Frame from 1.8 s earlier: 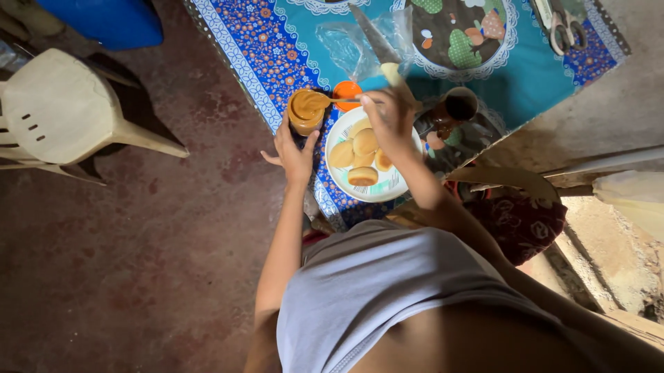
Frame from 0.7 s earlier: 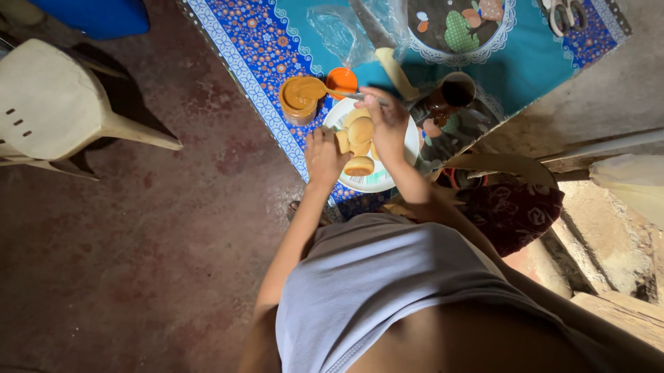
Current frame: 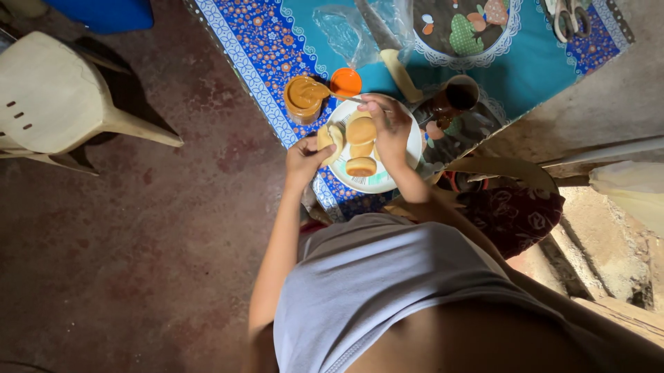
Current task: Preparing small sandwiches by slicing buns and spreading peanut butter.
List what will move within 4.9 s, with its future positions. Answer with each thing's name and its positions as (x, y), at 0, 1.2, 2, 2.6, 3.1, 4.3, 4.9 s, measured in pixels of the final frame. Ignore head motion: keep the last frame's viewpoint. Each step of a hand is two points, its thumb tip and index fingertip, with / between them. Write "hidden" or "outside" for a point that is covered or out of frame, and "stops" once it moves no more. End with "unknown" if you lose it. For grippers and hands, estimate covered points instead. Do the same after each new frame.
metal spoon: (338, 96) (332, 87) (343, 87) (341, 80) (335, 88) (324, 110) (340, 86)
small pale bun: (330, 143) (276, 126) (276, 111) (285, 107) (289, 104) (293, 101) (289, 106)
left hand: (333, 147)/(329, 139) (275, 124)/(280, 116) (270, 109)/(272, 103) (276, 101)/(274, 92) (276, 96)/(284, 84) (280, 96)/(292, 86) (274, 99)/(288, 95)
right hand: (371, 104)/(367, 98) (356, 82)/(351, 75) (370, 69)/(369, 72) (384, 60)/(378, 63) (360, 74)/(359, 76) (338, 111)/(345, 106) (372, 81)/(372, 84)

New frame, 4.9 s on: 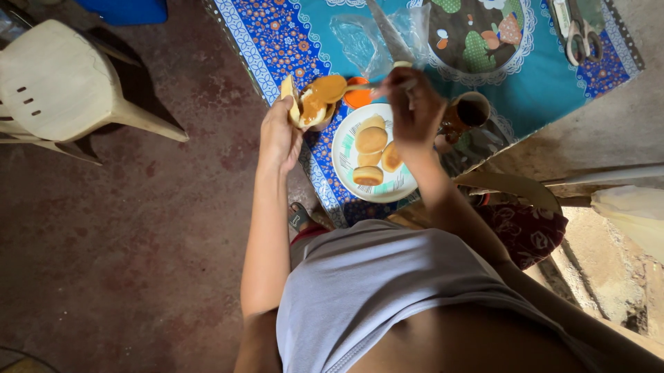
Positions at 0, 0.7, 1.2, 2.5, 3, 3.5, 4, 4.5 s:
metal spoon: (356, 88) (377, 80) (365, 97) (355, 86) (340, 97) (353, 88) stops
small pale bun: (302, 106) (302, 101) (305, 101) (284, 116) (294, 117) (322, 146) (350, 155) (355, 163)
left hand: (286, 98)/(299, 95) (282, 95)/(302, 86) (290, 94)/(307, 91) (267, 112)/(277, 97) (275, 118)/(300, 101) (308, 147)/(328, 133) (339, 156)/(347, 143) (353, 172)/(352, 162)
right hand: (386, 85)/(386, 87) (422, 91)/(418, 89) (404, 107)/(405, 109) (389, 77)/(388, 77) (365, 92)/(362, 88) (370, 154)/(371, 142) (355, 168)/(358, 153) (363, 175)/(359, 156)

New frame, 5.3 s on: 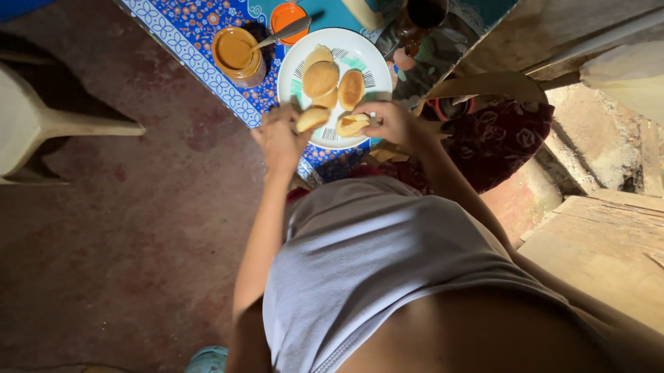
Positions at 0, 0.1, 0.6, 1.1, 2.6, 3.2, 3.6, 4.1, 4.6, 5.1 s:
metal spoon: (269, 40) (269, 40) (269, 40) (269, 40) (269, 40) (269, 40) (269, 40) (269, 40) (269, 40) (269, 66)
small pale bun: (352, 124) (346, 126) (324, 124) (322, 137) stops
small bun with a browned side: (311, 119) (298, 123) (284, 132) (291, 126) (267, 119) (264, 121) (259, 120) (220, 135) (221, 133) (233, 111)
left hand: (314, 130)/(301, 121) (299, 134)/(281, 127) (289, 141)/(272, 141) (298, 133)/(279, 132) (269, 131)/(255, 108) (269, 134)/(248, 110) (266, 134)/(244, 110) (227, 143)/(205, 128) (228, 140)/(209, 126) (241, 114)/(217, 101)
right hand: (362, 135)/(354, 113) (355, 133)/(347, 113) (332, 126)/(328, 103) (325, 127)/(320, 109) (289, 128)/(283, 105) (288, 124)/(280, 105) (287, 129)/(274, 100) (273, 133)/(270, 141) (284, 107)/(283, 69) (296, 53)/(282, 55)

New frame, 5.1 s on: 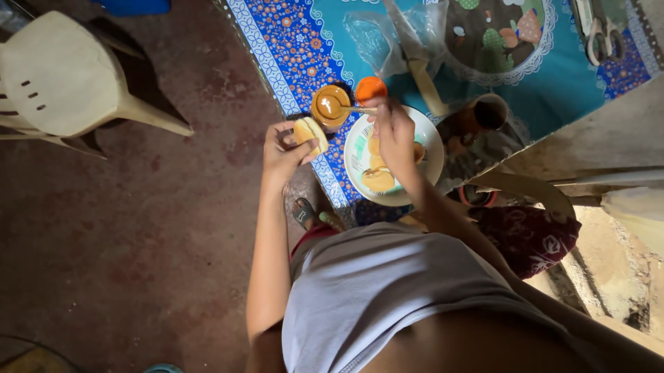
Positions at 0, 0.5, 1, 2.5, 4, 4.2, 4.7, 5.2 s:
metal spoon: (358, 110) (356, 114) (341, 103) (373, 88) (362, 94) (362, 94) (364, 114) (360, 92)
small bun with a browned side: (310, 136) (307, 131) (303, 135) (312, 117) (324, 116) (326, 116) (318, 115) (307, 120)
left hand: (314, 140)/(295, 124) (306, 135)/(290, 122) (302, 138)/(287, 127) (312, 119)/(293, 108) (323, 120)/(305, 104) (325, 122)/(308, 105) (318, 117)/(301, 106) (305, 122)/(288, 111)
right hand: (381, 106)/(368, 104) (371, 117)/(364, 114) (348, 96)/(339, 97) (421, 74)/(406, 80) (398, 74)/(386, 81) (395, 73)/(383, 82) (391, 94)/(384, 103) (394, 72)/(385, 79)

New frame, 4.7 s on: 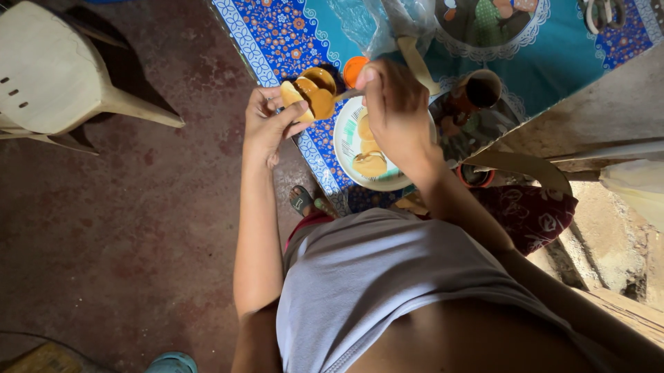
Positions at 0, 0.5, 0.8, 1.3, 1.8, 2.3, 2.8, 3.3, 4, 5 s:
metal spoon: (345, 95) (343, 72) (339, 87) (344, 77) stops
small bun with a browned side: (301, 99) (290, 105) (295, 113) (337, 143) (351, 155) (383, 161) (370, 169) (376, 174) stops
small round golden bun: (367, 127) (367, 127) (367, 127) (367, 127) (367, 127) (367, 127) (367, 127) (367, 127) (384, 118) (329, 136)
left hand: (303, 102)/(285, 91) (289, 108)/(272, 97) (295, 118)/(279, 102) (347, 156)/(306, 108) (370, 176)/(334, 114) (352, 172)/(340, 143) (358, 180)/(347, 141) (359, 160)/(341, 133) (379, 134)/(377, 104) (326, 144)/(316, 127)
right hand: (373, 72)/(367, 83) (378, 49)/(369, 57) (356, 74)/(358, 65) (350, 160)/(351, 149) (358, 166)/(360, 155) (390, 171)/(400, 158) (379, 184)/(382, 159) (408, 171)/(395, 141) (405, 149)/(404, 125) (350, 132)/(347, 129)

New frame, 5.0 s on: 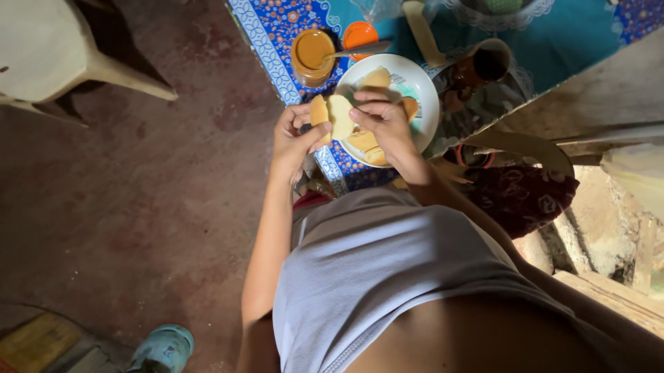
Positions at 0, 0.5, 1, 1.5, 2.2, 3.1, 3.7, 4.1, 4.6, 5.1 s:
metal spoon: (347, 52) (347, 52) (326, 58) (305, 62) (309, 64) (314, 61) (312, 66) (321, 64) (337, 55) (354, 42)
small round golden bun: (332, 117) (306, 114) (285, 111) (273, 119) (267, 123) (272, 118) (274, 116) (274, 112) (278, 102) (285, 90)
left hand: (328, 125)/(319, 107) (306, 120)/(296, 107) (285, 114)/(275, 102) (276, 120)/(266, 109) (273, 124)/(263, 112) (278, 120)/(268, 107) (279, 117)/(270, 105) (279, 112)/(269, 101) (281, 101)/(270, 91) (287, 89)/(274, 79)
right hand: (353, 113)/(351, 110) (339, 98)/(352, 69) (344, 51)/(334, 48) (313, 51)/(311, 57) (318, 54)/(313, 63) (316, 47)/(319, 60) (324, 48)/(321, 63) (336, 54)/(331, 65) (364, 44)/(361, 49) (407, 20)/(400, 23)

